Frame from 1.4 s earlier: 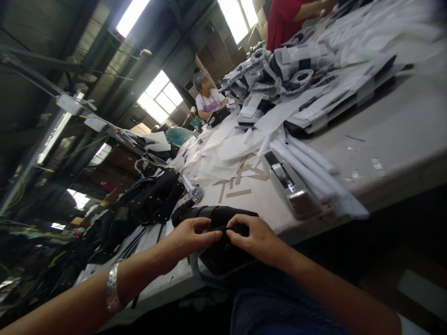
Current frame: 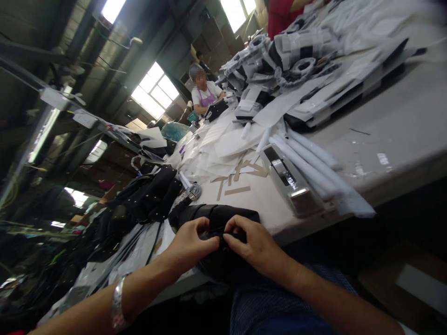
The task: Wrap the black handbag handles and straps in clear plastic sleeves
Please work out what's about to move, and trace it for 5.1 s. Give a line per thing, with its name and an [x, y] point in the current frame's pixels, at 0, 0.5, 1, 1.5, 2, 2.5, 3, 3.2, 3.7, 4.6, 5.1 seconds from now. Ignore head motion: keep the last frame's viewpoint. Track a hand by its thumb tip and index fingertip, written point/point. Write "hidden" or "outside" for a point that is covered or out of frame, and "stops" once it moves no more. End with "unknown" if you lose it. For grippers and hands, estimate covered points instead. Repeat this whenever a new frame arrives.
black handbag: [217, 240] [216, 240] [214, 239] [215, 236] [211, 234] [186, 259] [164, 273] [149, 293] stops
black strap in clear plastic sleeve: hidden hidden hidden hidden [190, 259] [167, 283] [136, 289] [114, 302] [123, 216] outside outside
left hand: [218, 238]/[215, 238] [218, 242]/[222, 232] [222, 242]/[224, 232] [220, 239]/[222, 233] [197, 232]/[208, 225] [157, 230]/[179, 211] [136, 280]/[155, 281] [97, 284]/[126, 278] [112, 311]/[147, 298] unknown
right hand: [228, 237]/[228, 234] [227, 239]/[226, 235] [229, 238]/[228, 234] [230, 240]/[227, 234] [231, 224]/[230, 219] [199, 231]/[182, 223] [182, 264]/[153, 261] outside/[158, 314] [137, 237]/[149, 234] outside/[30, 285] [139, 241]/[140, 202]

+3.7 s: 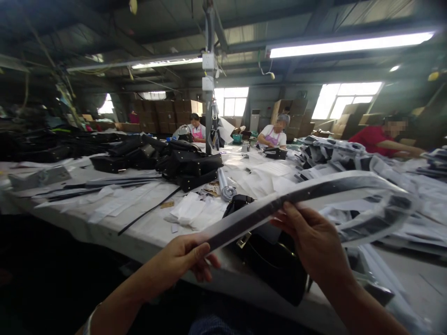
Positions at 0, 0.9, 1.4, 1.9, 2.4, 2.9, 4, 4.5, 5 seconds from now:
black handbag: [269, 253] [269, 253] [269, 253] [269, 253] [264, 251] [272, 242] [269, 235] [264, 233] [259, 235]
black strap in clear plastic sleeve: [314, 189] [259, 74] [264, 93] [269, 110] [373, 197] [334, 229] [296, 238] stops
right hand: [283, 204]/[279, 208] [322, 172]/[299, 186] [307, 212]/[291, 183] unknown

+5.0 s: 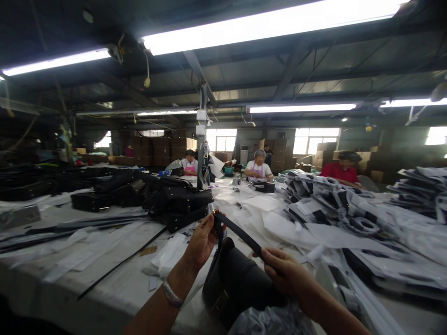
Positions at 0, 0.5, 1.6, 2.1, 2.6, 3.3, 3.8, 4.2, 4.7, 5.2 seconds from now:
black handbag: [239, 287] [238, 293] [251, 299] [252, 300] [250, 300] [247, 308] [242, 311] [244, 316] [240, 316] [228, 305]
black strap in clear plastic sleeve: [283, 284] [253, 291] [259, 327] [260, 323] [256, 323] [248, 325] [246, 328] [245, 330] [239, 318] [233, 289]
left hand: [214, 214]/[217, 211] [250, 239]/[251, 240] [246, 253]/[249, 241] [247, 255]/[249, 244] [247, 246]/[250, 243] [248, 251]/[240, 246] [245, 254]/[237, 246] [246, 252]/[238, 247] [245, 243]/[238, 242] [225, 224]/[226, 227]
right hand: [262, 248]/[259, 261] [243, 224]/[243, 210] [258, 233]/[255, 231] [267, 230]/[264, 229] [260, 234]/[255, 239] [256, 237]/[254, 240] [255, 236]/[252, 241] [254, 241]/[250, 243] [244, 245]/[240, 246] [237, 231]/[234, 224]

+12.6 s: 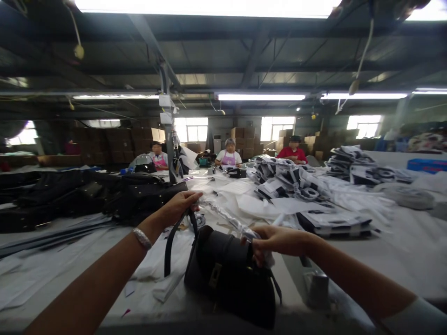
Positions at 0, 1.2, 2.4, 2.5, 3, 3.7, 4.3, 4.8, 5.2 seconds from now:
black handbag: [232, 274] [235, 272] [247, 267] [247, 267] [250, 267] [249, 268] [251, 268] [251, 269] [246, 270]
black strap in clear plastic sleeve: [230, 219] [241, 209] [244, 205] [244, 206] [246, 207] [243, 209] [243, 208] [240, 210] [241, 215]
left hand: [205, 194]/[199, 203] [239, 204]/[241, 211] [245, 207]/[246, 211] [244, 205]/[245, 210] [248, 207]/[250, 215] [241, 209]/[241, 199] [242, 219]/[235, 205] [242, 229]/[241, 225] [240, 231]/[242, 223]
right hand: [250, 238]/[244, 245] [230, 230]/[223, 225] [235, 226]/[227, 235] [233, 227]/[226, 237] [235, 229]/[226, 239] [235, 234]/[231, 240] [239, 231]/[230, 234] [235, 237]/[227, 241] [244, 233]/[240, 220]

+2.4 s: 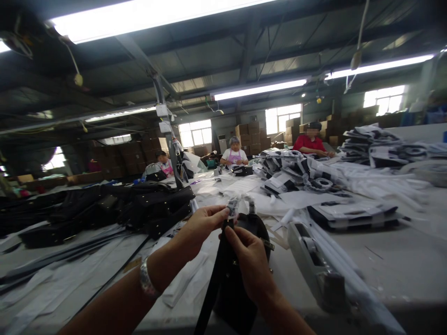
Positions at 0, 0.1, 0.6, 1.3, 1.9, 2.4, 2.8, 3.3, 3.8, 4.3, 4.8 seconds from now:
black handbag: [240, 272] [239, 272] [243, 272] [243, 273] [244, 273] [246, 273] [240, 275] [236, 283] [229, 275] [229, 273] [227, 283]
black strap in clear plastic sleeve: [235, 207] [235, 207] [238, 208] [235, 210] [234, 210] [234, 212] [234, 217] [228, 216] [231, 213] [234, 205] [241, 214]
left hand: [235, 209]/[238, 212] [235, 207]/[238, 211] [239, 208]/[243, 216] [232, 211]/[234, 200] [233, 221]/[229, 206] [234, 231]/[235, 227] [231, 234]/[235, 225] [234, 243]/[239, 251] [228, 237]/[241, 243] [230, 254]/[230, 236] [229, 265]/[230, 249]
right hand: [226, 229]/[220, 238] [223, 231]/[219, 241] [225, 233]/[219, 243] [227, 237]/[224, 243] [229, 234]/[223, 237] [228, 241]/[222, 245] [237, 235]/[235, 221] [228, 211]/[223, 218] [230, 206]/[224, 213] [233, 199]/[229, 205] [231, 279]/[225, 279]

